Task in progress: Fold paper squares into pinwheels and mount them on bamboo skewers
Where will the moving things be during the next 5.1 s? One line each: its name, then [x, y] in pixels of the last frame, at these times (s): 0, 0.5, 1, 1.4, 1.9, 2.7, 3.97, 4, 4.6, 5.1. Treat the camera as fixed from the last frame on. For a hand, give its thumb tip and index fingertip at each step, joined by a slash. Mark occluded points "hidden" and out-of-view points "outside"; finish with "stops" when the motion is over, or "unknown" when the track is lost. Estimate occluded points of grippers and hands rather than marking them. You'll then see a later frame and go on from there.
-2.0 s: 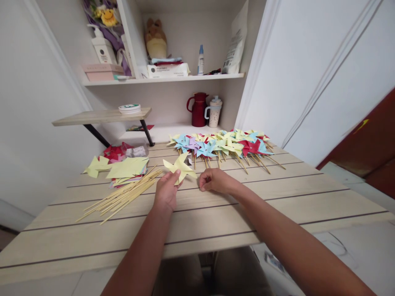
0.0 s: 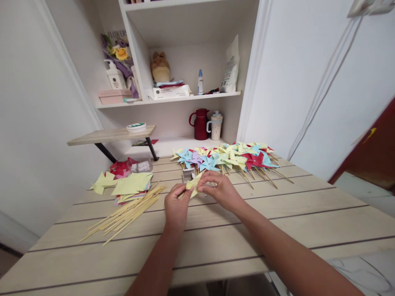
yellow paper pinwheel: [194, 183] [194, 183] [194, 184] [194, 186] [193, 185] [192, 185] [192, 182] [192, 182] [202, 187] [201, 188]
left hand: [195, 187]/[195, 188] [196, 187]/[195, 184] [196, 188]/[195, 186] [191, 189]/[194, 186] [192, 188]/[193, 184] [189, 188]/[192, 182] [191, 183]/[185, 173] [192, 183]/[187, 174] [190, 191]/[194, 189] [188, 193]/[196, 189]
right hand: [198, 188]/[198, 189] [197, 188]/[198, 189] [197, 189]/[198, 191] [196, 188]/[200, 189] [197, 187]/[194, 170] [196, 184]/[195, 182] [196, 187]/[199, 183] [196, 187]/[199, 183] [199, 186]/[201, 186] [202, 185]/[198, 188]

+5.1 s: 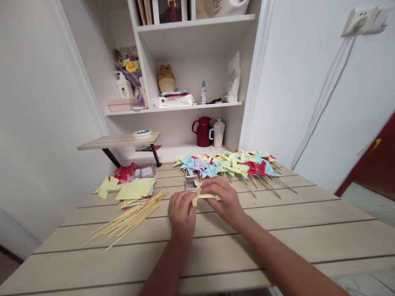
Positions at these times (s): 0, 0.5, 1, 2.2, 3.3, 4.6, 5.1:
yellow paper pinwheel: [204, 196] [202, 195] [220, 174] [213, 178] [208, 178] [201, 186] [212, 178]
bamboo skewer: hidden hidden hidden hidden [191, 218] [197, 208] [187, 195]
left hand: [192, 200]/[199, 196] [192, 200]/[200, 194] [189, 195]/[194, 194] [144, 225]/[146, 227] [188, 200]/[188, 201] [192, 216]/[196, 209] [187, 199]/[188, 198]
right hand: [205, 193]/[201, 195] [206, 191]/[201, 194] [221, 177]/[223, 176] [217, 179]/[220, 177] [211, 177]/[213, 178] [205, 183]/[206, 185] [214, 179]/[214, 179]

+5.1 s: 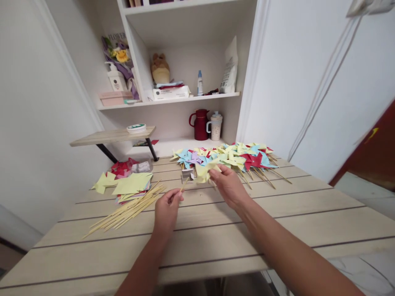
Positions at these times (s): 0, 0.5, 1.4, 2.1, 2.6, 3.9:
yellow paper pinwheel: [207, 171] [195, 197] [194, 200] [196, 201] [195, 200] [203, 201]
bamboo skewer: [183, 188] [179, 192] [184, 198] [184, 201] [186, 199] [192, 201]
left hand: [182, 193]/[184, 191] [180, 195]/[182, 192] [182, 205]/[188, 196] [182, 205]/[188, 198] [177, 208]/[187, 197] [184, 210]/[192, 203]
right hand: [208, 172]/[209, 172] [201, 190]/[197, 192] [202, 192]/[196, 195] [203, 192]/[196, 194] [204, 191]/[197, 194] [210, 194]/[203, 195]

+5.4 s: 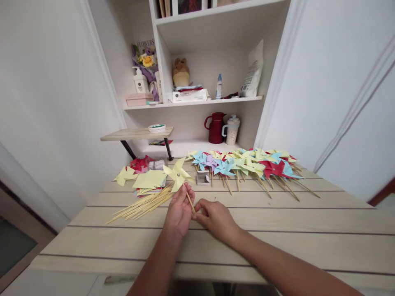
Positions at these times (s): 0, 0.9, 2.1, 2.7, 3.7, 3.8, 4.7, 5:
yellow paper pinwheel: [178, 174] [227, 153] [293, 155] [295, 163] stops
bamboo skewer: [189, 200] [229, 180] [310, 177] [301, 169] [313, 186] stops
small metal pin: [178, 174] [221, 154] hidden hidden hidden hidden hidden hidden
left hand: [185, 188]/[185, 185] [182, 193]/[186, 188] [183, 194]/[186, 189] [183, 194]/[188, 191] [153, 197]/[156, 194] [153, 198]/[156, 198] [158, 195]/[158, 199] [145, 182]/[149, 173]
right hand: [196, 217]/[196, 215] [231, 196]/[232, 199] [318, 188]/[322, 191] [294, 165]/[296, 172] [204, 210]/[202, 215] [203, 212]/[202, 217] [201, 217]/[201, 224] [200, 218]/[201, 225]

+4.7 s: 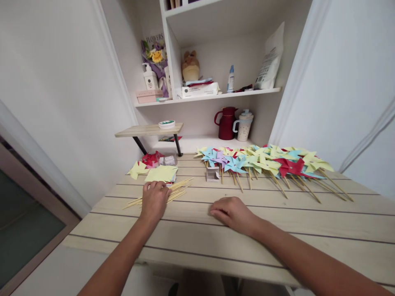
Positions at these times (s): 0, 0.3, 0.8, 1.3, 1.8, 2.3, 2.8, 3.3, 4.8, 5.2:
yellow paper square with diagonal slits: [161, 173] [161, 173] [161, 173] [161, 173] [161, 173] [162, 172] [169, 166] [239, 172] [223, 177] [222, 178]
left hand: [169, 189]/[169, 192] [156, 175]/[160, 168] [163, 174]/[162, 173] [158, 181]/[162, 172] [155, 184]/[158, 176] [151, 178]/[153, 180] [176, 175]/[179, 174] [221, 182]/[231, 175] [213, 174]/[217, 172] [213, 175]/[217, 175]
right hand: [211, 212]/[211, 219] [210, 213]/[211, 219] [209, 213]/[211, 221] [209, 213]/[211, 221] [210, 214]/[211, 221] [211, 214]/[212, 221] [220, 182]/[208, 190] [234, 174]/[232, 170] [232, 175]/[235, 178] [231, 177]/[236, 179]

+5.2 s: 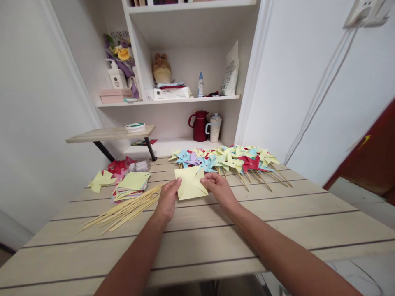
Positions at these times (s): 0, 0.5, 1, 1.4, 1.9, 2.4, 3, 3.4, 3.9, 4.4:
yellow paper square with diagonal slits: [191, 183] [191, 185] [191, 185] [192, 185] [183, 179] stops
left hand: [183, 180]/[188, 179] [183, 179]/[188, 179] [187, 181]/[193, 181] [186, 182]/[192, 181] [177, 177]/[184, 174] [176, 176]/[185, 172] [179, 177]/[189, 173] [187, 183]/[191, 176] [191, 186]/[191, 176] [184, 183]/[185, 184]
right hand: [201, 179]/[206, 181] [201, 178]/[204, 183] [201, 179]/[204, 183] [201, 179]/[204, 182] [200, 186]/[196, 180] [194, 195]/[186, 191] [195, 186]/[193, 189] [194, 187]/[194, 190] [193, 188]/[195, 193] [198, 183]/[202, 163]

